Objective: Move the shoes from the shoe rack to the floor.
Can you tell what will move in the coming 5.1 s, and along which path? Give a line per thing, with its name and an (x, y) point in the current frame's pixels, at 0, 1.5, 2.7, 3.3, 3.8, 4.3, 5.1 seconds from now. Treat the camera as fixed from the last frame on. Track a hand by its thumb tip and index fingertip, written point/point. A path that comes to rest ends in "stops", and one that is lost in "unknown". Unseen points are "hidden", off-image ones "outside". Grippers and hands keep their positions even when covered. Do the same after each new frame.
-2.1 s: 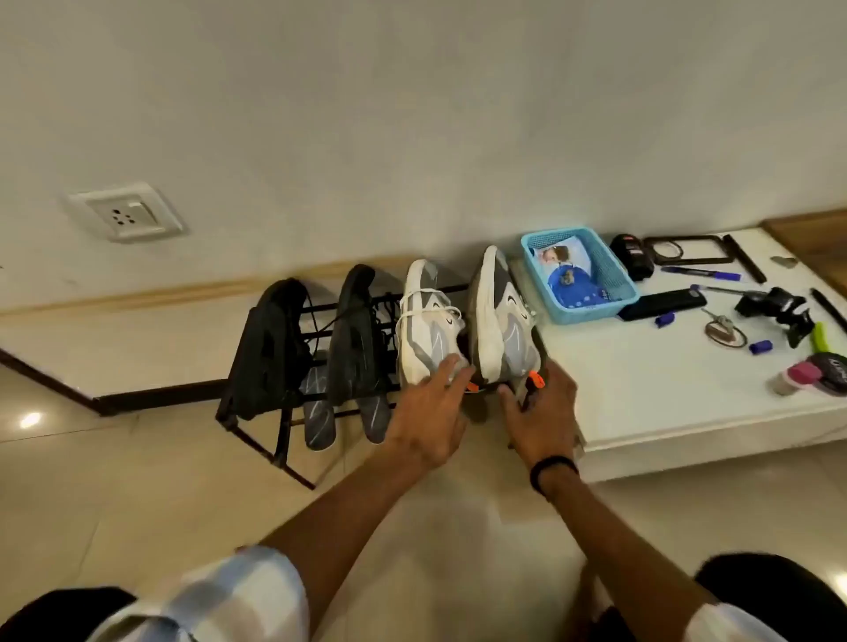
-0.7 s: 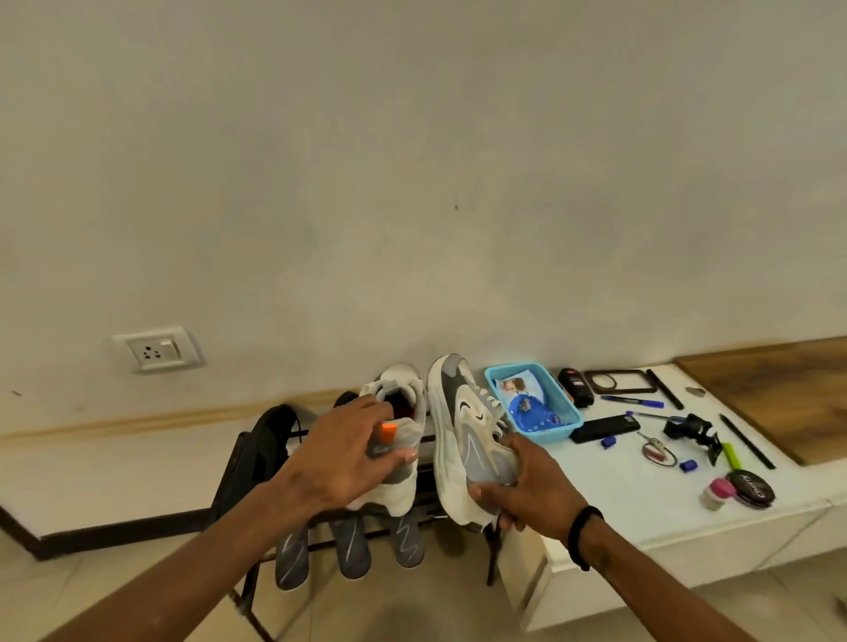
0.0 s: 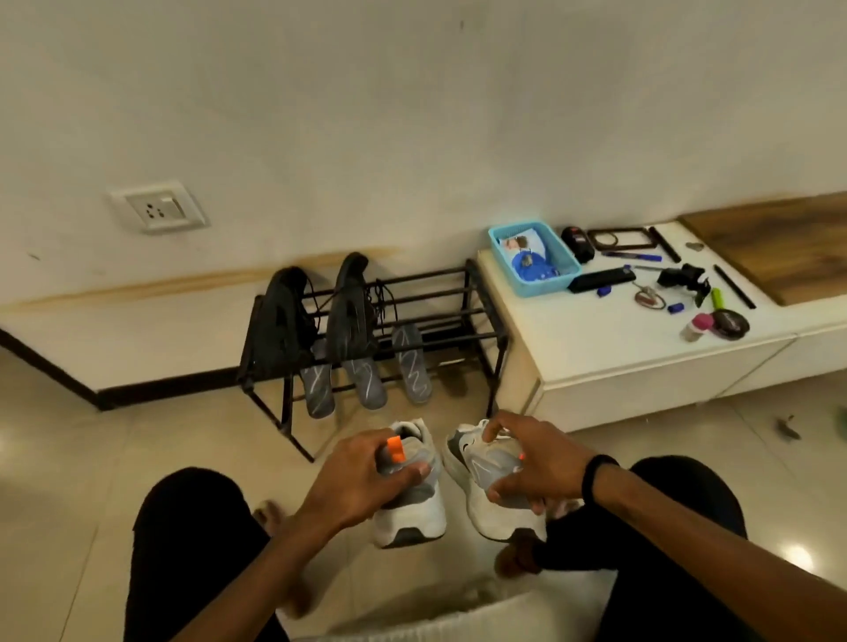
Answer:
white and grey sneaker: (410, 487) (443, 459) (434, 466) stops
black lace-up shoe: (279, 322) (279, 322) (246, 304) (115, 611) outside outside outside
black lace-up shoe: (349, 311) (349, 311) (298, 308) (135, 556) outside outside outside
left hand: (429, 466)/(400, 471) (433, 470)/(426, 469) (213, 356)/(219, 335) outside/(51, 641) outside outside (149, 624)/(130, 620)
right hand: (494, 497)/(490, 445) (468, 486)/(473, 479) (292, 345)/(284, 327) (109, 593)/(88, 570) outside outside outside

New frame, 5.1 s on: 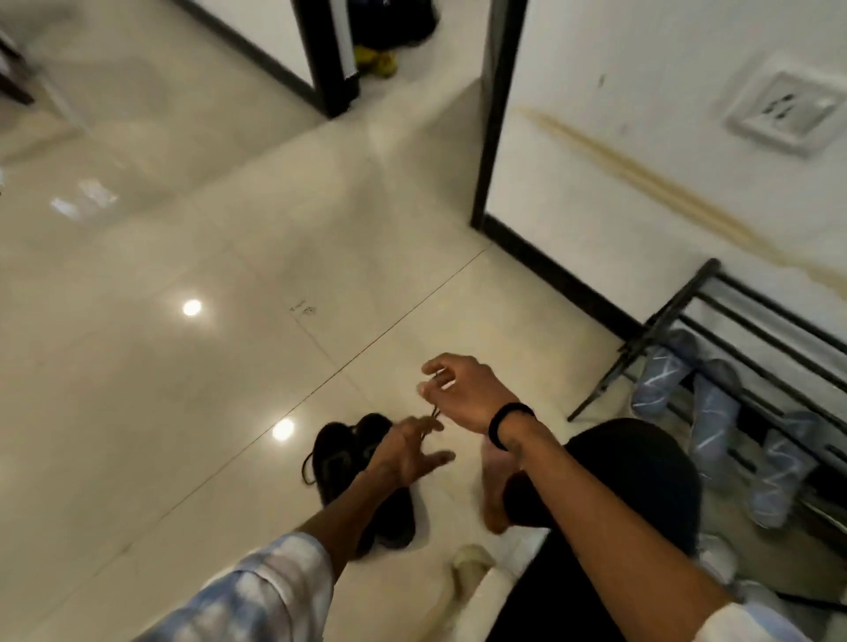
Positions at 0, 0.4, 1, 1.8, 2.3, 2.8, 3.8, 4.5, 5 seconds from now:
grey insole with white scribbles: (663, 375) (663, 375) (663, 375) (663, 375) (663, 375) (663, 375) (669, 377) (630, 485) (521, 435)
grey insole with white scribbles: (713, 417) (713, 417) (713, 417) (713, 417) (713, 417) (713, 417) (698, 416) (652, 496) (558, 458)
grey insole with white scribbles: (782, 467) (782, 467) (782, 467) (788, 465) (780, 535) (613, 519) (588, 495) stops
grey insole with white scribbles: (845, 527) (845, 527) (845, 527) (844, 516) outside (658, 568) (639, 538) stops
left hand: (458, 457)/(441, 430) (720, 376)/(705, 358) (743, 467)/(705, 470) (810, 525)/(790, 521) (805, 602)/(795, 599) (634, 569)/(626, 565) (654, 411)/(648, 416) (617, 537)/(619, 543) (520, 471)/(523, 478)
right hand: (420, 386)/(421, 375) (732, 391)/(725, 392) (790, 544)/(781, 551) outside/(841, 532) (835, 621)/(832, 615) (660, 612)/(655, 605) (705, 461)/(697, 463) (681, 586)/(687, 585) (586, 526)/(588, 524)

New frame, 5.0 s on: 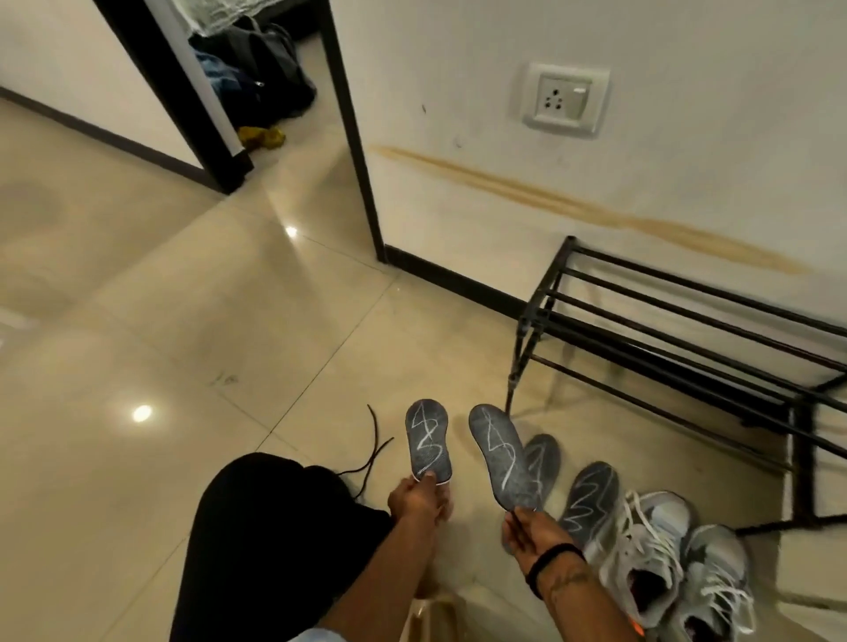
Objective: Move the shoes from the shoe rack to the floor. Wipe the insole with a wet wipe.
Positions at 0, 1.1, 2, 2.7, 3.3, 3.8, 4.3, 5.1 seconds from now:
grey insole with white scribbles: (427, 442) (417, 422) (577, 526) stops
grey insole with white scribbles: (504, 458) (473, 454) stops
left hand: (435, 479)/(440, 485) (452, 417)/(438, 436) outside outside outside outside outside outside
right hand: (510, 515)/(511, 513) (514, 482)/(507, 485) outside outside outside outside outside outside

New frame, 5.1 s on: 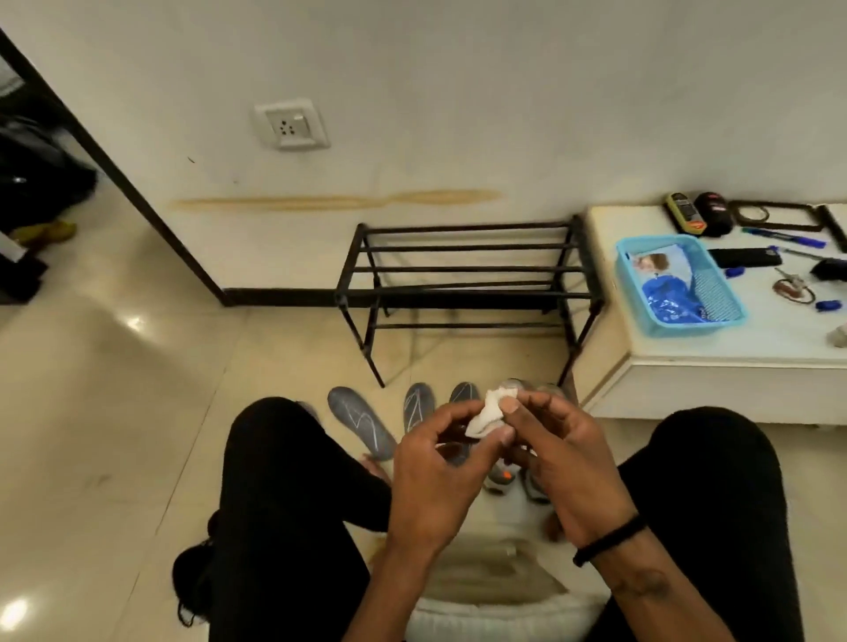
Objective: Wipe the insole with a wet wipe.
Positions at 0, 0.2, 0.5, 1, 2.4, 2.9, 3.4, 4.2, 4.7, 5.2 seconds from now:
white wet wipe: (491, 412) (486, 431) (500, 428) (491, 417) (461, 430) (468, 432) (499, 409) (521, 464) (497, 459) (497, 447)
left hand: (508, 430)/(492, 403) (485, 445)/(489, 427) (479, 433)/(496, 415) (472, 423)/(478, 412) (435, 420)/(442, 412) (442, 415)/(447, 409) (436, 419)/(463, 441) (517, 467)/(515, 452) (477, 449)/(496, 443) (491, 460)/(480, 427)
right hand: (508, 406)/(503, 401) (500, 428)/(502, 422) (495, 443)/(504, 422) (499, 420)/(507, 416) (492, 460)/(497, 444) (484, 450)/(492, 441) (518, 434)/(509, 426) (538, 439)/(513, 431) (519, 423)/(512, 434) (504, 452)/(502, 435)

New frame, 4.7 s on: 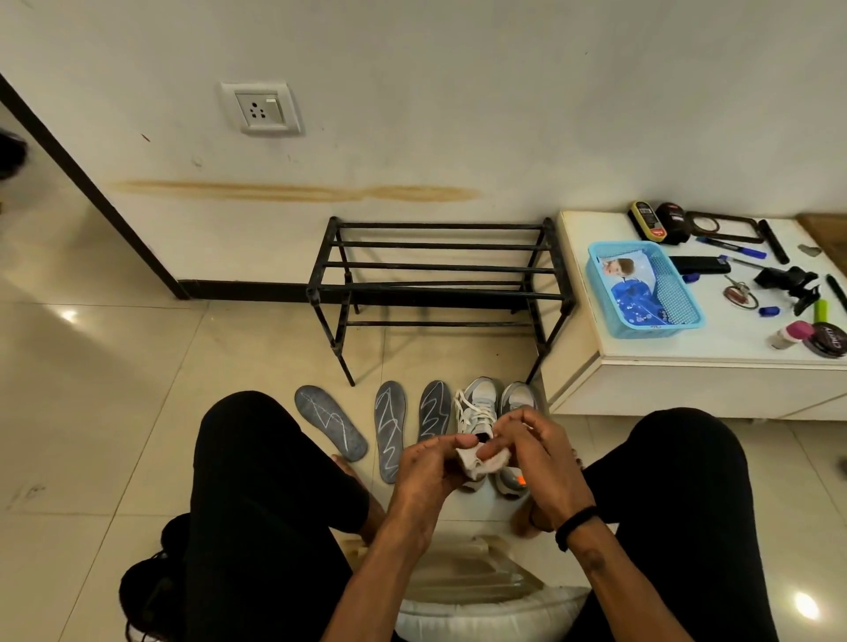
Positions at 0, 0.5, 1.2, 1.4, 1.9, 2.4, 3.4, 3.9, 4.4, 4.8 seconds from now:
grey insole with white scribbles: (434, 414) (434, 414) (434, 414) (437, 408) (447, 394) (457, 371) (414, 473) (416, 477) (430, 482) (432, 477)
white wet wipe: (480, 459) (478, 447) (484, 387) (488, 385) (486, 382) (478, 336) (408, 349) (392, 382) (408, 399) (428, 362)
left hand: (459, 449)/(478, 443) (472, 459)/(462, 427) (430, 444)/(416, 448) (442, 434)/(424, 437) (445, 408)/(433, 411) (464, 377)/(456, 380) (340, 379)/(411, 372) (358, 388)/(415, 375) (384, 385)/(440, 383) (393, 384)/(453, 385)
right hand: (502, 423)/(495, 434) (486, 452)/(483, 434) (487, 391)/(485, 380) (491, 390)/(484, 381) (478, 385)/(478, 374) (470, 339)/(474, 329) (393, 353)/(393, 334) (378, 380)/(373, 372) (395, 395)/(389, 385) (413, 363)/(410, 348)

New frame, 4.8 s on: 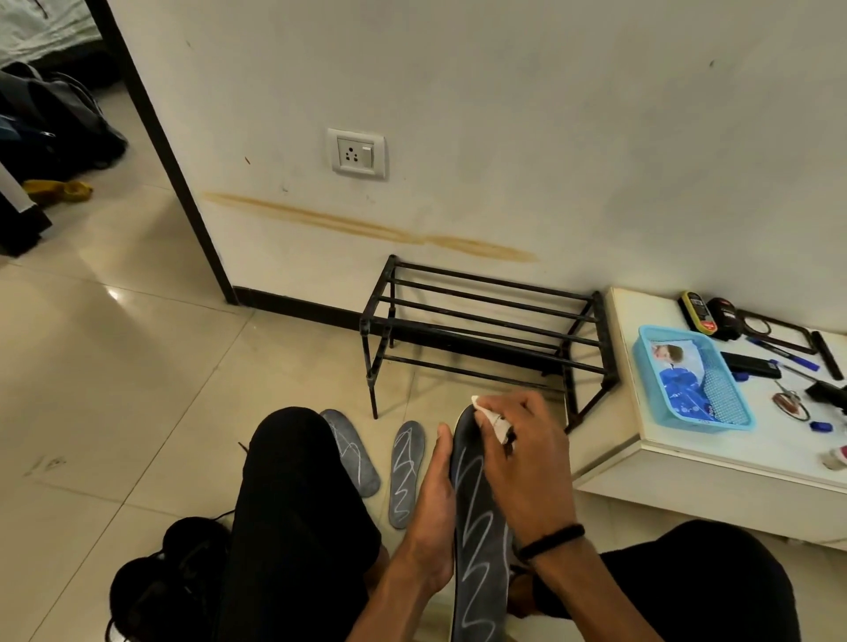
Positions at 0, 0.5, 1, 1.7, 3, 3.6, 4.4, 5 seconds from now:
grey insole with white scribbles: (479, 536) (479, 545) (474, 540) (471, 545) (476, 542) (467, 559) (487, 556) (478, 551)
white wet wipe: (492, 418) (458, 453) (480, 414) (467, 430) (503, 419) (484, 407) (510, 449) (501, 457)
left hand: (452, 433)/(507, 445) (441, 437)/(498, 454) (458, 439)/(509, 452) (449, 436)/(494, 443) (451, 434)/(505, 450) (449, 437)/(492, 442) (461, 443)/(518, 468) (462, 437)/(518, 462)
right hand: (478, 417)/(475, 401) (467, 472)/(453, 459) (477, 406)/(470, 400) (459, 433)/(455, 425) (494, 412)/(493, 419) (474, 403)/(472, 396) (498, 448)/(518, 437) (489, 458)/(507, 453)

